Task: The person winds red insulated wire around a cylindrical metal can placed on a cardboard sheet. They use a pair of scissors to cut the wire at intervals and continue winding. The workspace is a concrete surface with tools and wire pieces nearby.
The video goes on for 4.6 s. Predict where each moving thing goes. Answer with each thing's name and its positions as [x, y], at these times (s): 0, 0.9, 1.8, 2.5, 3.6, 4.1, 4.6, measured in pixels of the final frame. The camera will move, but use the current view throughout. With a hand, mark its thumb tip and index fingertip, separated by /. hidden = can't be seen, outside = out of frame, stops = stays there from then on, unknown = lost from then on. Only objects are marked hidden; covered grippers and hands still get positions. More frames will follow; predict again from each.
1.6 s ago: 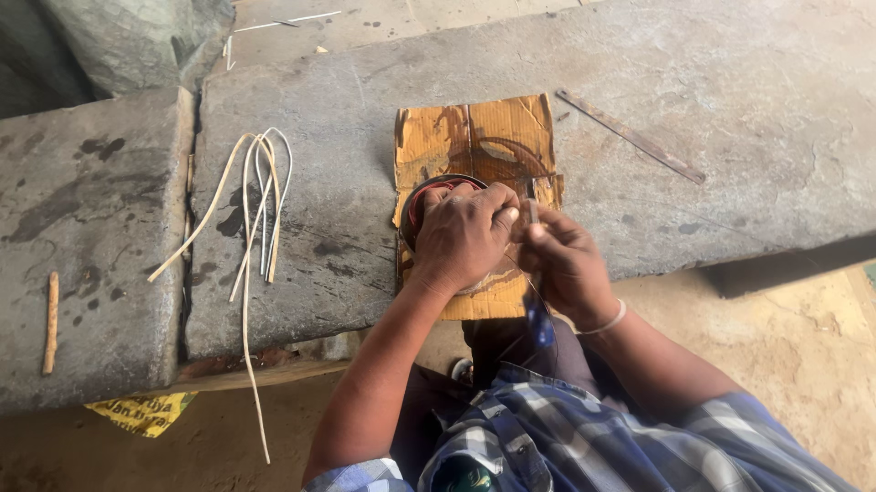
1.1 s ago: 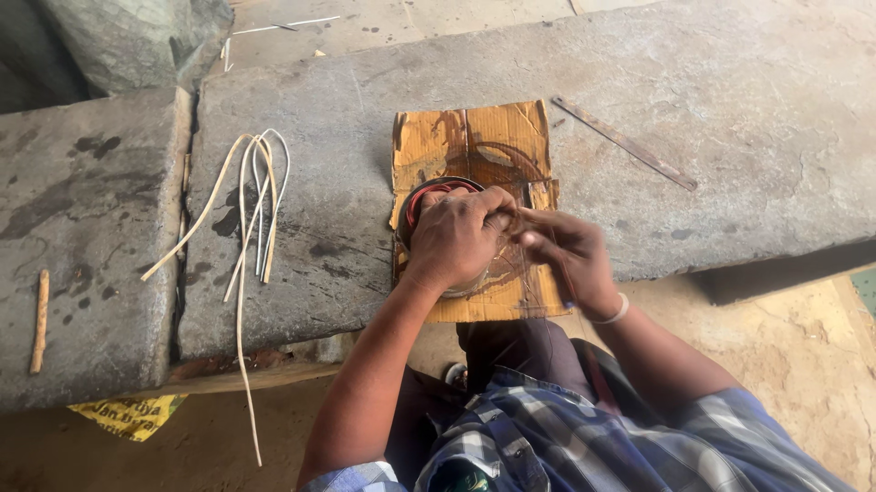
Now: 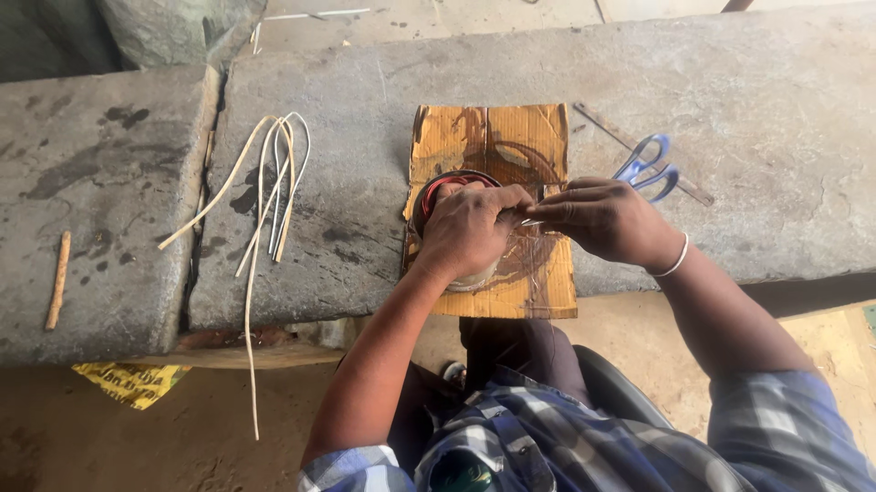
blue-handled scissors: [610, 189] [522, 270] hidden [592, 247] [621, 197] [598, 182] [608, 200]
thin copper wire: [526, 217] [537, 219] [531, 223] [531, 234] [541, 226] [527, 217] [549, 210]
right hand: [548, 232]/[533, 216] [523, 215]/[538, 210] [519, 232]/[537, 232] [522, 247]/[542, 240] [558, 237]/[551, 216] [544, 235]/[535, 217] [564, 218]/[564, 206]

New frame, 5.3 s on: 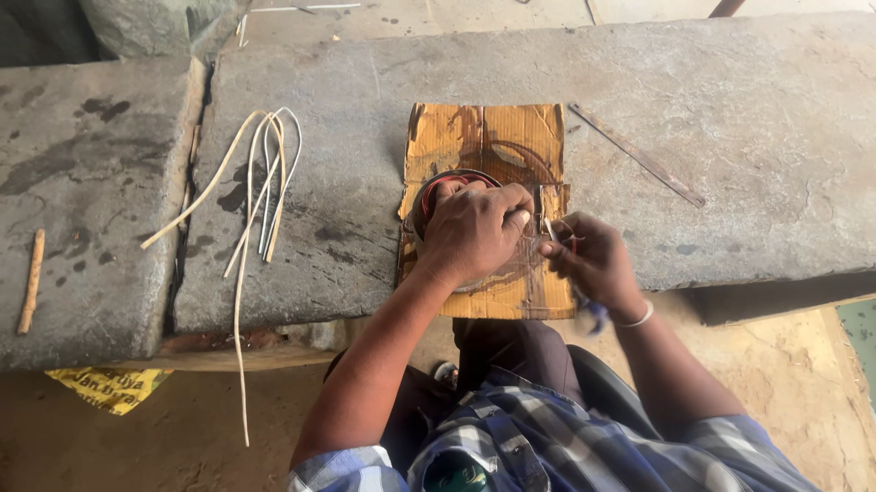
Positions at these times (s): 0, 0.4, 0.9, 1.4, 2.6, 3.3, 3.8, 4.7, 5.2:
blue-handled scissors: [576, 280] [529, 268] [575, 238] [645, 229] [562, 286] [611, 192] [605, 286] [594, 269] [559, 271]
thin copper wire: [550, 223] [528, 217] [540, 234] [522, 249] [527, 230] [492, 190] [504, 226] [516, 216] [508, 221]
left hand: [526, 214]/[524, 213] [520, 215]/[509, 214] [519, 220]/[514, 219] [515, 219]/[512, 218] [503, 220]/[497, 217] [489, 216]/[481, 213] [487, 212]/[484, 209] [496, 222]/[491, 223] [501, 217]/[494, 218]
right hand: [545, 246]/[548, 229] [518, 217]/[533, 210] [528, 249]/[540, 231] [525, 265]/[526, 253] [545, 221]/[551, 232] [496, 167]/[511, 175] [517, 244]/[527, 256] [544, 237]/[530, 225] [527, 230]/[519, 210]

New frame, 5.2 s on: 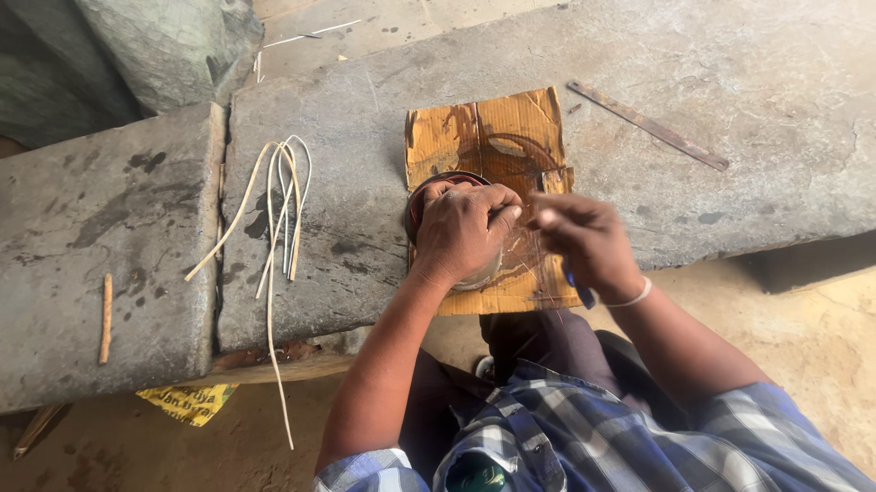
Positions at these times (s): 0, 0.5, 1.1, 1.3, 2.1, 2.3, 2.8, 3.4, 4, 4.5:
blue-handled scissors: [565, 257] [641, 211] stops
thin copper wire: [528, 209] [536, 190] [525, 195] [537, 200] [525, 208] [523, 207] [530, 212] [533, 207] [537, 199] [550, 193]
left hand: [519, 207]/[513, 208] [508, 189]/[527, 183] [524, 197]/[529, 189] [521, 196]/[525, 195] [514, 217]/[510, 208] [510, 214]/[506, 208] [514, 212]/[509, 207] [525, 210]/[522, 205] [531, 205]/[533, 198] [547, 204]/[543, 192]
right hand: [549, 215]/[540, 196] [588, 175]/[590, 159] [536, 218]/[535, 204] [547, 204]/[545, 196] [538, 211]/[526, 207] [536, 211]/[525, 211] [553, 230]/[566, 226] [534, 215]/[529, 198] [552, 211]/[542, 200] [563, 203]/[551, 193]

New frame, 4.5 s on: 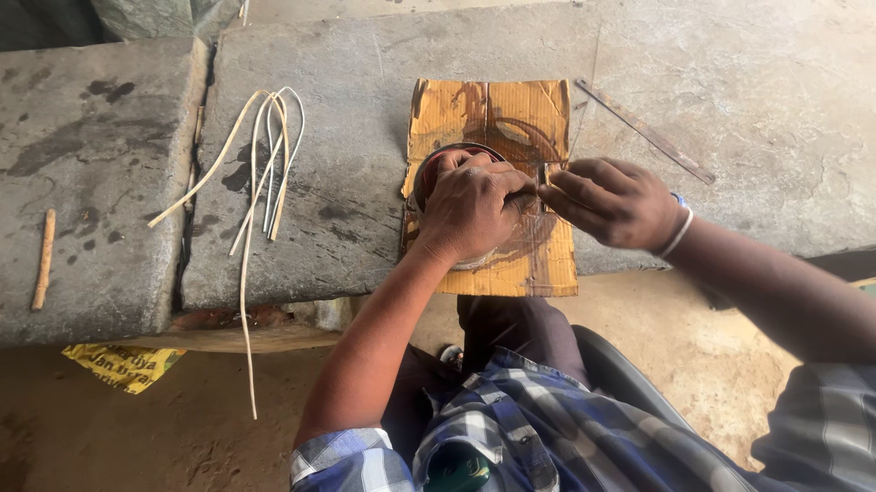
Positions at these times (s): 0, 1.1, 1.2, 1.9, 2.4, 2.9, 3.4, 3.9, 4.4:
thin copper wire: [539, 189] [546, 191] [544, 198] [549, 197] [546, 192] [559, 186] [551, 193] stops
right hand: [551, 200]/[542, 189] [545, 210]/[542, 201] [555, 210]/[550, 200] [559, 199]/[562, 199] [565, 194]/[547, 191] [573, 196]/[564, 186] [557, 195]/[562, 200] [557, 200]/[552, 193] [561, 204]/[559, 199]

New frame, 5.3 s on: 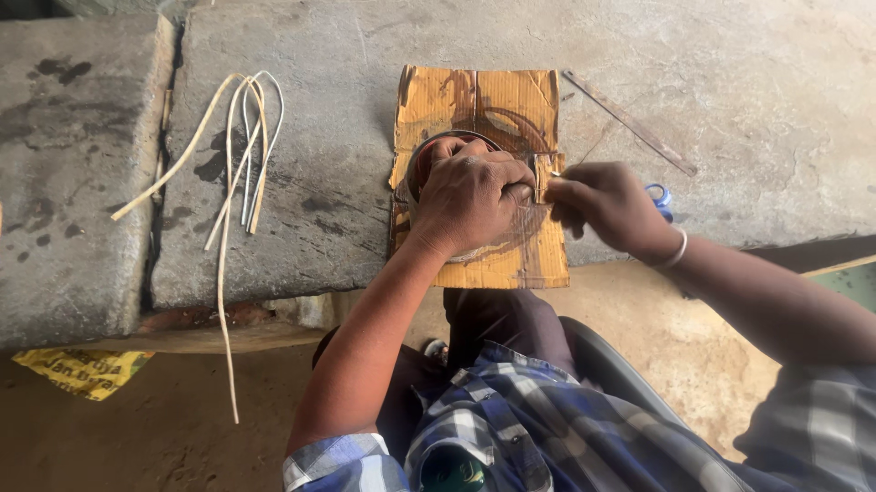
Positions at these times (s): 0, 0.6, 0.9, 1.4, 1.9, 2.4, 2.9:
left hand: [527, 190]/[526, 187] [529, 186]/[526, 186] [529, 188]/[528, 185] [531, 188]/[527, 185] [532, 190]/[528, 187] [524, 190]/[526, 187] [519, 207]/[519, 181]

